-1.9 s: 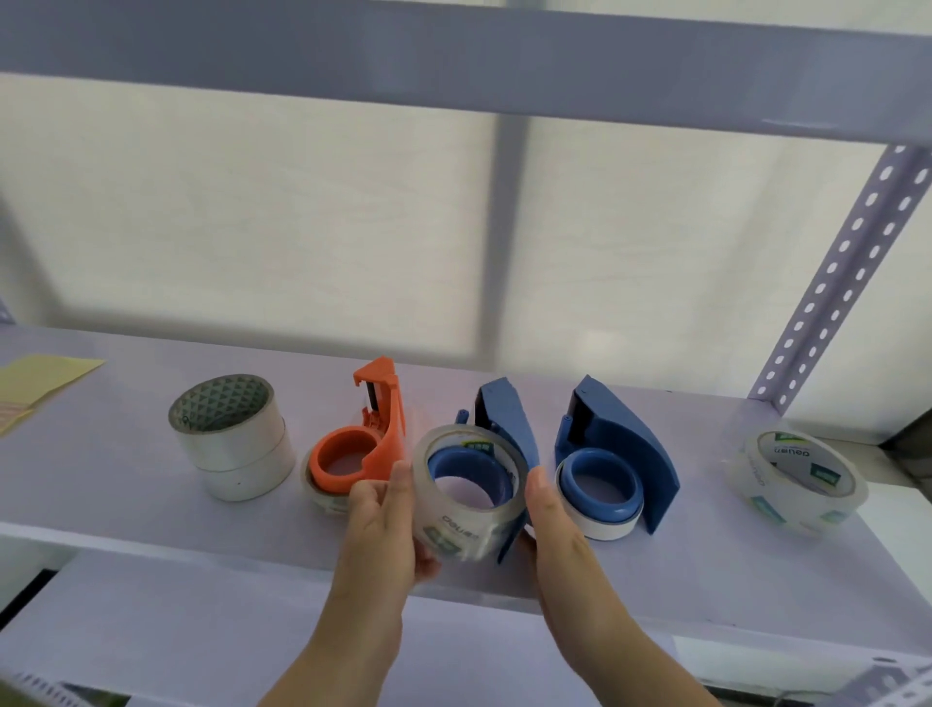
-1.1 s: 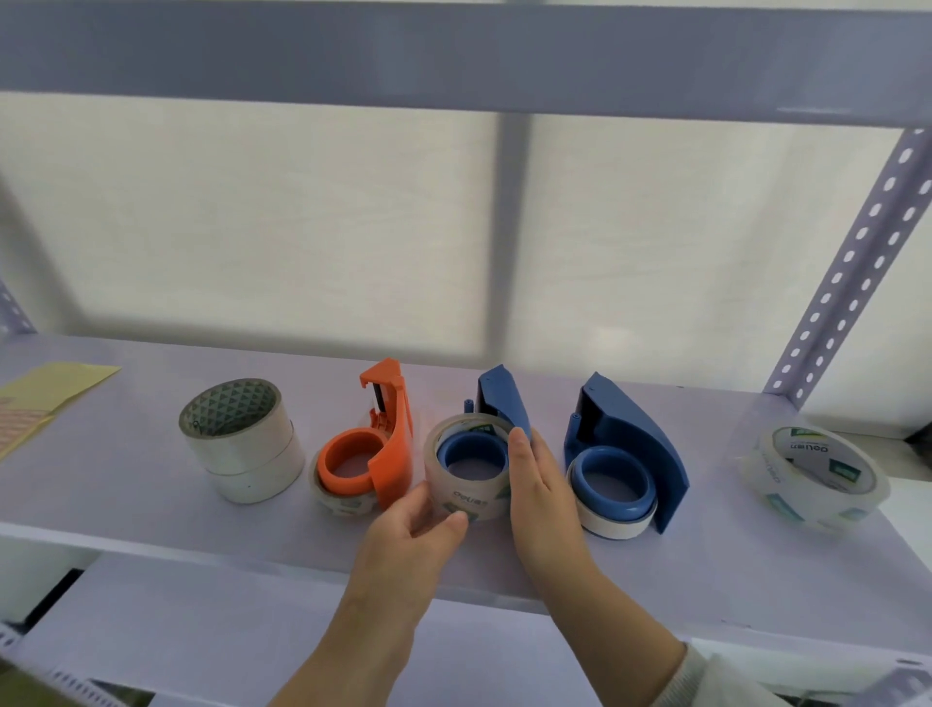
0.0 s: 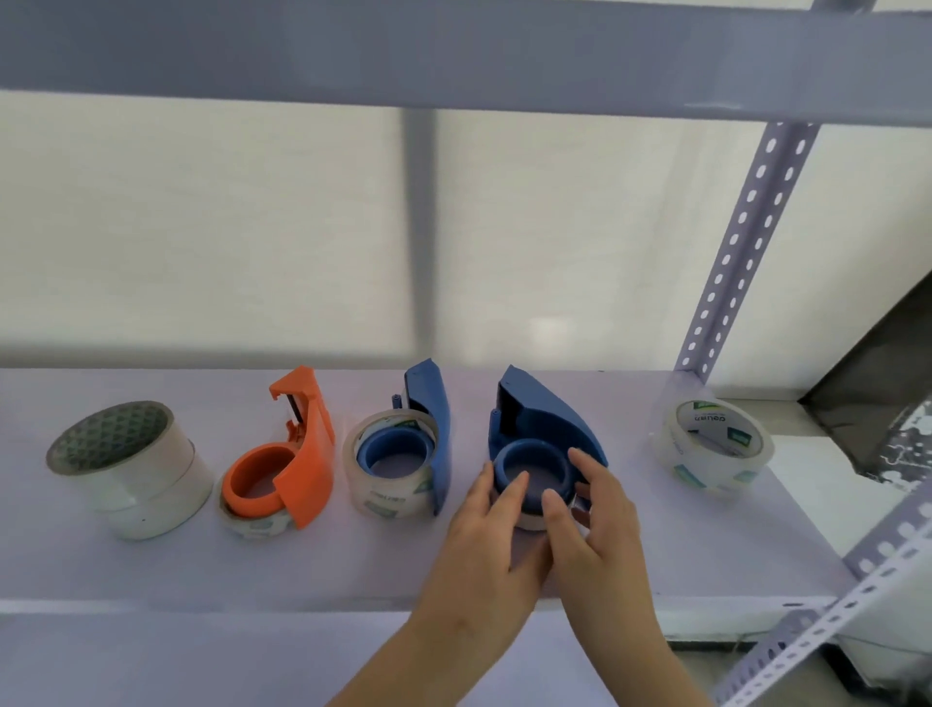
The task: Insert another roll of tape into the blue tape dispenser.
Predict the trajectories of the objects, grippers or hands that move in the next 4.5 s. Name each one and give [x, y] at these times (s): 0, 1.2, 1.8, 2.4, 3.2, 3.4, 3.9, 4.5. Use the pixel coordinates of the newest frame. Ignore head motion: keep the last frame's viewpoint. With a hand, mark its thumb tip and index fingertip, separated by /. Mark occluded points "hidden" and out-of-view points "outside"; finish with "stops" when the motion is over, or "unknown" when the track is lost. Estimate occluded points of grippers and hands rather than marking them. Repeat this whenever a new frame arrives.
blue tape dispenser: [545, 442] [546, 449] [546, 449] [546, 449] [546, 449] [546, 449] [535, 450] [508, 432]
thin white tape roll: [534, 515] [354, 405] [113, 421] [126, 420] stops
clear tape roll: [715, 446] [715, 446] [715, 446] [715, 446] [714, 440] [690, 433] [626, 460] [565, 468]
left hand: [554, 524]/[523, 451] [291, 457]/[287, 375] outside/[67, 392] [3, 428]/[9, 410] [555, 473]/[539, 408] [543, 470]/[527, 416] [550, 467]/[531, 430] [546, 505]/[545, 482]
right hand: [546, 493]/[563, 445] [335, 499]/[384, 376] [42, 495]/[123, 404] [100, 463]/[179, 390] [687, 470]/[704, 450] [675, 475]/[685, 448] [616, 539]/[624, 488] [530, 514]/[566, 506]

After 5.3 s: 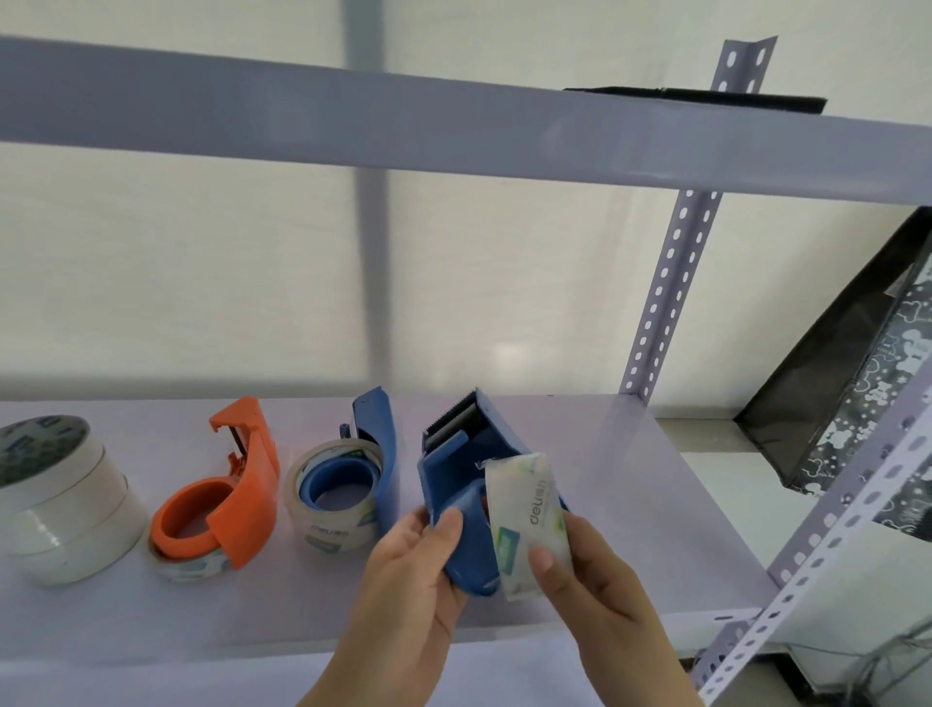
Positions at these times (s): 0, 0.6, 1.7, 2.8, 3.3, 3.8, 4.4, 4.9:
blue tape dispenser: [465, 485] [486, 486] [484, 518] [492, 549] [498, 552] [508, 559] [507, 558] [507, 569]
clear tape roll: [526, 523] [495, 560] [489, 603] [468, 624] [468, 631] [474, 642] [467, 647] [443, 647]
left hand: [461, 510]/[477, 487] [521, 557]/[531, 547] [522, 621]/[511, 558] [498, 604]/[506, 580] [495, 621]/[507, 582] [512, 661]/[505, 597] [500, 662]/[509, 602] [474, 624]/[497, 615]
right hand: [524, 545]/[512, 518] [475, 646]/[503, 548] [495, 500]/[511, 522] [504, 517]/[526, 503] [508, 502]/[526, 517] [542, 461]/[559, 475] [569, 444]/[582, 456] [576, 467]/[588, 471]

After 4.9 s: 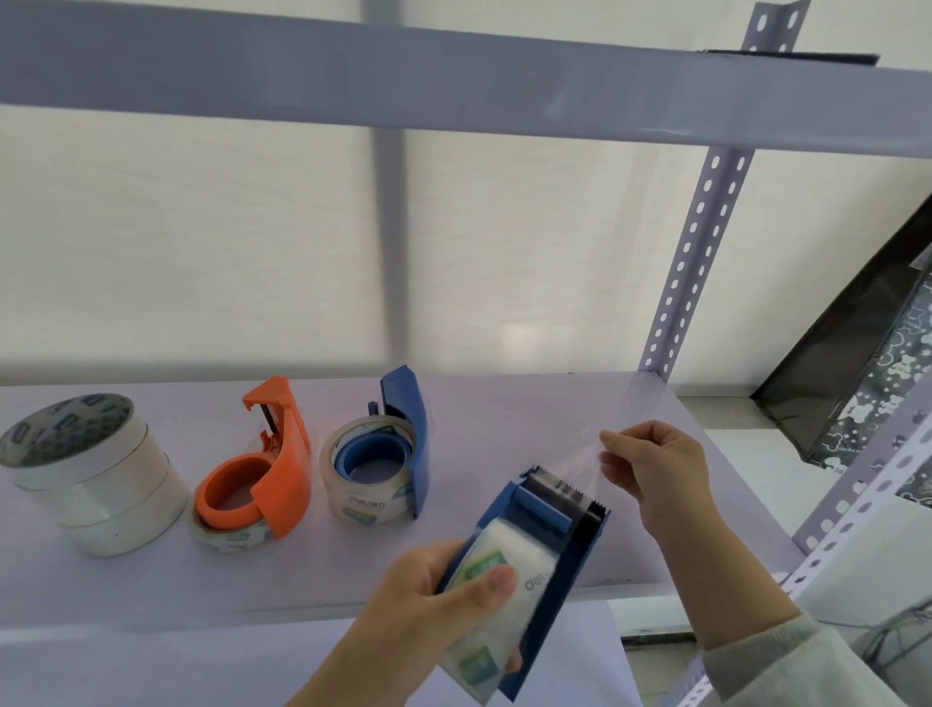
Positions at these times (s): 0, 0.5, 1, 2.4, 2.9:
blue tape dispenser: [542, 536] [540, 519] [537, 485] [526, 441] [517, 428]
clear tape roll: [492, 605] [475, 573] [476, 524] [509, 486] [497, 469]
left hand: [521, 584]/[538, 577] [486, 566]/[511, 544] [461, 523]/[481, 512] [470, 496]/[487, 530] [496, 524]/[455, 458]
right hand: [602, 440]/[615, 444] [581, 473]/[580, 454] [530, 479]/[495, 478] [568, 432]/[531, 436] [554, 414]/[537, 432]

